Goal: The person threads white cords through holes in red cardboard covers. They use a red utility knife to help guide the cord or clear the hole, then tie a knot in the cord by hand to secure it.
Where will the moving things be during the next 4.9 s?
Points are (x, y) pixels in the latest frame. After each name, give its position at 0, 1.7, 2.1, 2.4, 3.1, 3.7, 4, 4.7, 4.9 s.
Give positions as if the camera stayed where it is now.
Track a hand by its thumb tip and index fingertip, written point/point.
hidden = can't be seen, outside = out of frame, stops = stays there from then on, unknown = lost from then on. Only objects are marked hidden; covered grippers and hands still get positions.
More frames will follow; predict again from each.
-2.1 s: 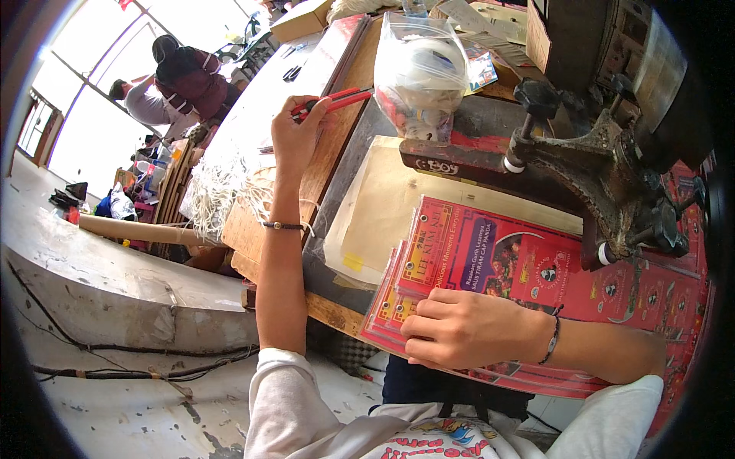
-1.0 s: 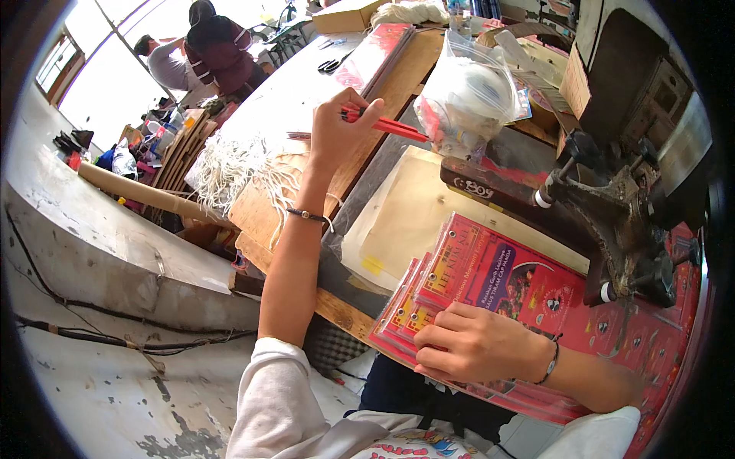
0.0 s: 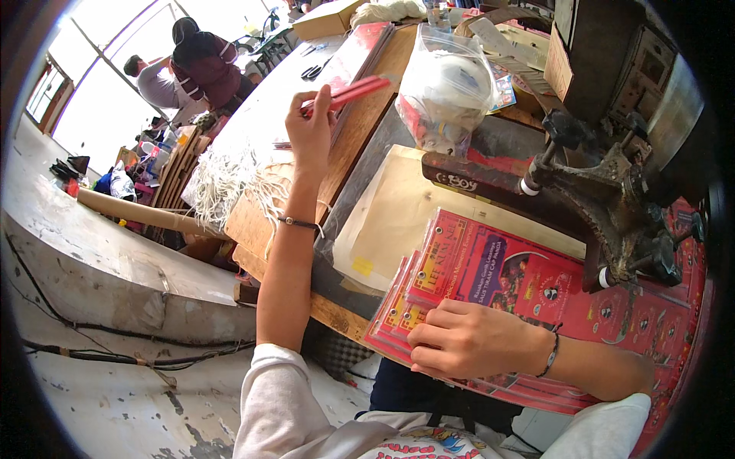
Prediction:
red utility knife: (345, 95) (378, 111) (378, 114) (378, 115) (374, 118) (375, 124) stops
left hand: (330, 88)/(329, 98) (358, 144)/(363, 123) (361, 138)/(368, 119) (364, 139)/(371, 118) (370, 129)/(359, 115) (301, 105)/(301, 95) (319, 208)/(330, 197) (309, 220)/(313, 209) (311, 226)/(310, 219)
right hand: (417, 367)/(429, 354) (421, 367)/(426, 353) (417, 367)/(429, 353) (416, 366)/(427, 353) (419, 341)/(426, 328) (421, 330)/(430, 316) (421, 318)/(432, 308) (446, 262)/(442, 264) (455, 249)/(447, 252)

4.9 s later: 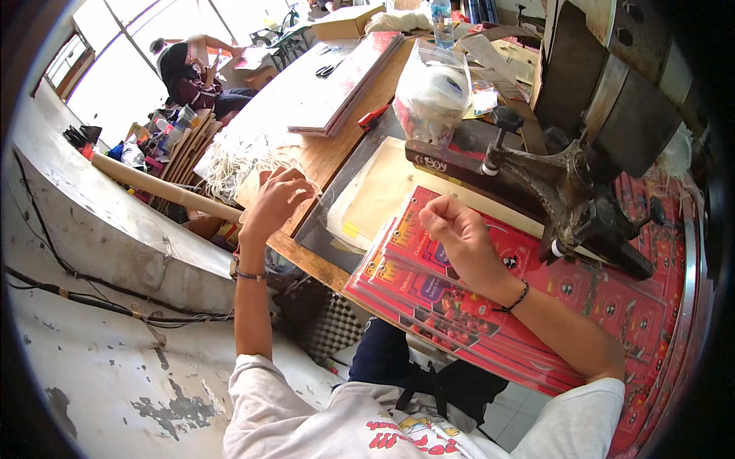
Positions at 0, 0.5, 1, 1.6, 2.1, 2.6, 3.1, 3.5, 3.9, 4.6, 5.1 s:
white cord: hidden (405, 225) (432, 253) (458, 222) (452, 231) (445, 233) (440, 228) (477, 270) (478, 283) (464, 293) (478, 290)
red printed cardboard cover: (517, 264) (517, 264) (517, 264) (517, 264) (517, 264) (517, 264) (517, 264) (527, 260) (523, 284) (520, 278) (537, 275)
left hand: (314, 195)/(314, 189) (439, 167)/(442, 157) (386, 111)/(386, 103) (398, 156)/(397, 169) (424, 197)/(423, 195) (435, 207)/(440, 194) (440, 189)/(442, 192) (432, 207)/(442, 183) (420, 236)/(426, 211) (414, 230)/(421, 202) (412, 230)/(442, 192)
right hand: (427, 213)/(422, 217) (466, 186)/(442, 180) (443, 213)/(421, 223) (462, 200)/(450, 199) (436, 207)/(436, 205) (427, 218)/(439, 198) (439, 217)/(455, 189) (490, 239)/(498, 234) (475, 249)/(476, 239) (438, 242)/(433, 230) (447, 218)/(449, 210)

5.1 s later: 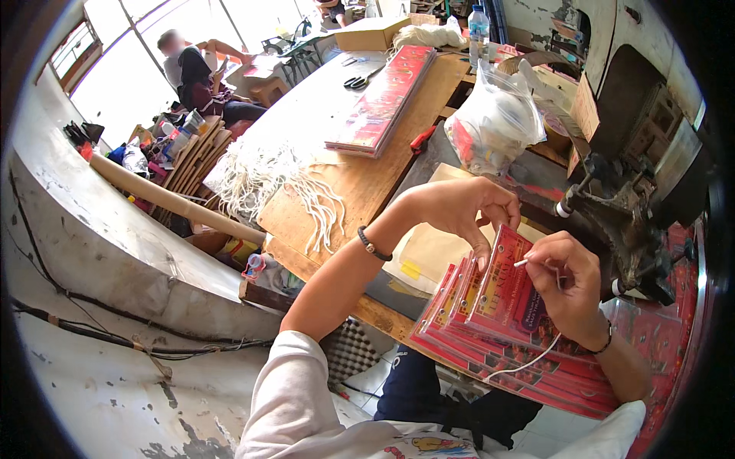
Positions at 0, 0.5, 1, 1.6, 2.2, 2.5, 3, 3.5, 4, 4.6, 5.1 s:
white cord: (558, 337) (546, 344) (547, 338) (540, 339) (530, 329) (530, 325) (528, 326) stops
left hand: (483, 275)/(507, 231) (471, 284)/(500, 270) (461, 288)/(487, 277) (471, 288)/(485, 273) (475, 298)/(500, 283) (472, 296)/(495, 282) (471, 297)/(499, 280) (462, 287)/(484, 282) (466, 283)/(486, 283) (474, 272)/(480, 275) (472, 275)/(486, 279)
right hand: (527, 265)/(532, 257) (511, 282)/(512, 273) (509, 270)/(505, 261) (504, 269)/(502, 259) (498, 275)/(499, 266) (496, 276)/(495, 265) (491, 276)/(488, 267) (488, 275)/(486, 262) (486, 273)/(486, 257) (501, 269)/(497, 245) (488, 272)/(485, 260)

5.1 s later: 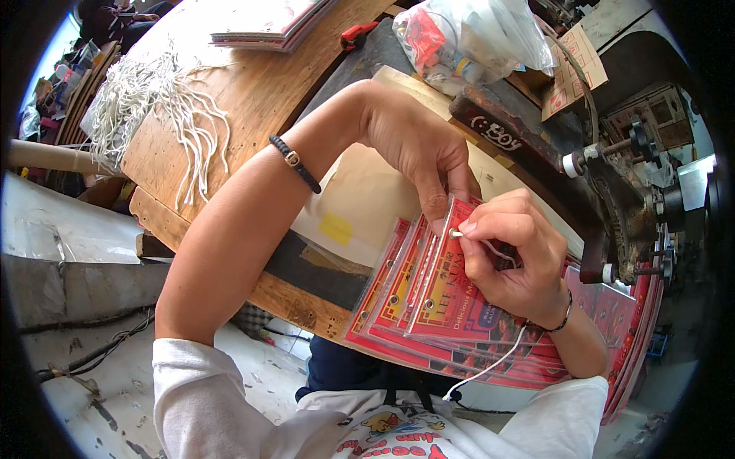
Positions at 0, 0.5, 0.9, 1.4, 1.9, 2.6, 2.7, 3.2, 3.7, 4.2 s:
white cord: (523, 329) (509, 260) (510, 267) (515, 272) (540, 288) (543, 292) (541, 294) (500, 296) (493, 357) (424, 159)
red printed cardboard cover: (567, 289) (570, 285) (570, 285) (540, 269) (537, 281) (537, 281) (536, 280) (533, 280) (554, 284) (564, 279)
left hand: (437, 238)/(452, 240) (447, 221)/(440, 214) (433, 238)/(449, 224) (435, 236)/(440, 232) (423, 225)/(431, 217) (431, 220)/(441, 214) (431, 220)/(443, 215) (429, 224)/(434, 217) (420, 216)/(425, 199) outside
right hand: (463, 237)/(469, 225) (510, 237)/(496, 206) (511, 234)/(494, 205) (473, 381)/(469, 356) (489, 367)/(493, 360) (466, 369)/(472, 364) (466, 373)/(471, 365) (449, 370)/(433, 354) (448, 272)/(444, 252) (507, 195)/(499, 161)

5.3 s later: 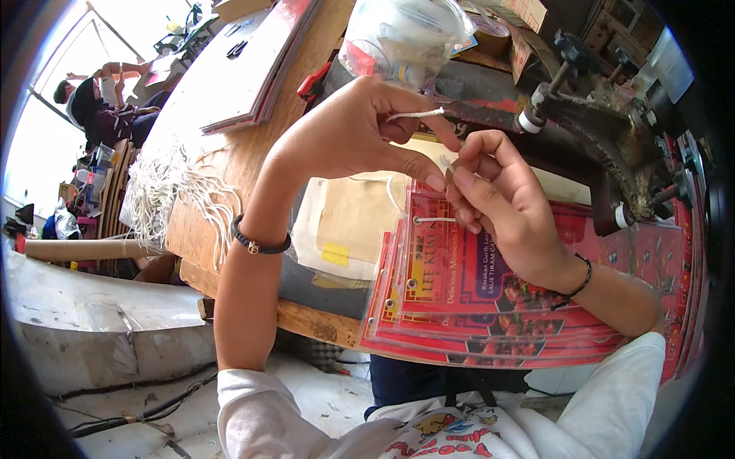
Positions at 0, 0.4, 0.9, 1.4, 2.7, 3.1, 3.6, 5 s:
left hand: (439, 181)/(449, 145) (447, 164)/(446, 150) (454, 158)/(448, 152) (447, 151)/(438, 142) (408, 174)/(410, 159) (423, 167)/(432, 152) (423, 162)/(429, 148) (383, 218)/(379, 198)
right hand: (460, 173)/(457, 158) (448, 181)/(446, 161) (462, 160)/(442, 186) (454, 171)/(445, 178) (450, 177)/(441, 188) (457, 169)/(443, 187) (457, 169)/(446, 176) (456, 186)/(445, 194)

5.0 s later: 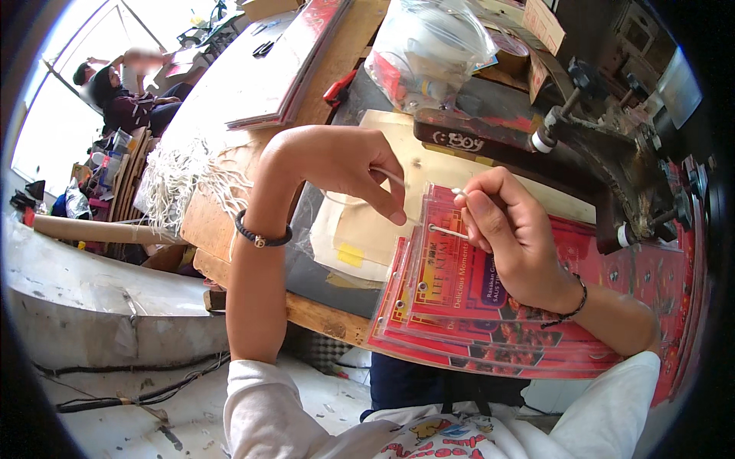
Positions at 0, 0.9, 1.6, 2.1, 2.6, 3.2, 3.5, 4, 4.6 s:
white cord: (416, 223) (411, 202) (390, 220) (404, 201) (412, 194) (413, 202) (413, 206) (419, 200) (427, 196)
left hand: (398, 224)/(395, 205) (441, 168)/(443, 182) (420, 222)/(411, 219) (440, 189)/(421, 200) (430, 245)/(432, 211) (422, 258)/(448, 238) (417, 258)/(434, 235) (423, 251)/(431, 235) (424, 249)/(433, 229)
right hand: (469, 198)/(459, 205) (453, 302)/(458, 288) (474, 234)/(469, 224) (469, 278)/(472, 263) (450, 269)/(448, 257) (445, 275)/(429, 265) (442, 277)/(427, 267) (443, 284)/(430, 275) (452, 290)/(454, 281)

